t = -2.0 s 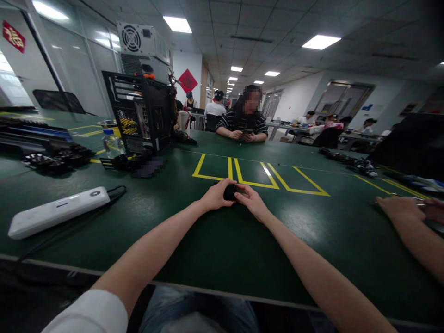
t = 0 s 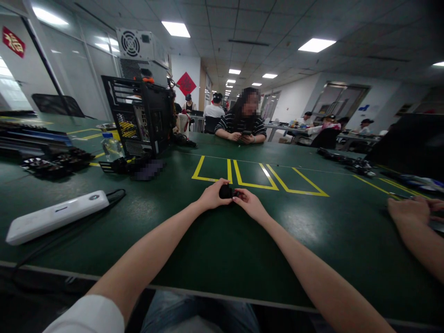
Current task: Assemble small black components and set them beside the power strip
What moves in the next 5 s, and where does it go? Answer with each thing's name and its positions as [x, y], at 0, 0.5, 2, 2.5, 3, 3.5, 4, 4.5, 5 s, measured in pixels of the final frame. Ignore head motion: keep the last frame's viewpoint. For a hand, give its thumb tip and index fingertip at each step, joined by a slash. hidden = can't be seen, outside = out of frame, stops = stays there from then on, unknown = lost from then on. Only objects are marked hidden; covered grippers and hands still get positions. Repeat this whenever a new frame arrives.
small black plastic component: [227, 191] [227, 192] [228, 210] [99, 255] [84, 249] [70, 242] [226, 195] [230, 194] [231, 194]
left hand: [231, 201]/[230, 183] [230, 200]/[228, 181] [233, 222]/[238, 207] [125, 260]/[139, 235] unknown
right hand: [235, 199]/[235, 190] [235, 202]/[236, 191] [243, 194]/[241, 192] [244, 196]/[241, 197] [242, 196]/[240, 199] [241, 197]/[239, 199] [237, 195]/[234, 195] [235, 196]/[234, 189] [236, 197]/[237, 190]

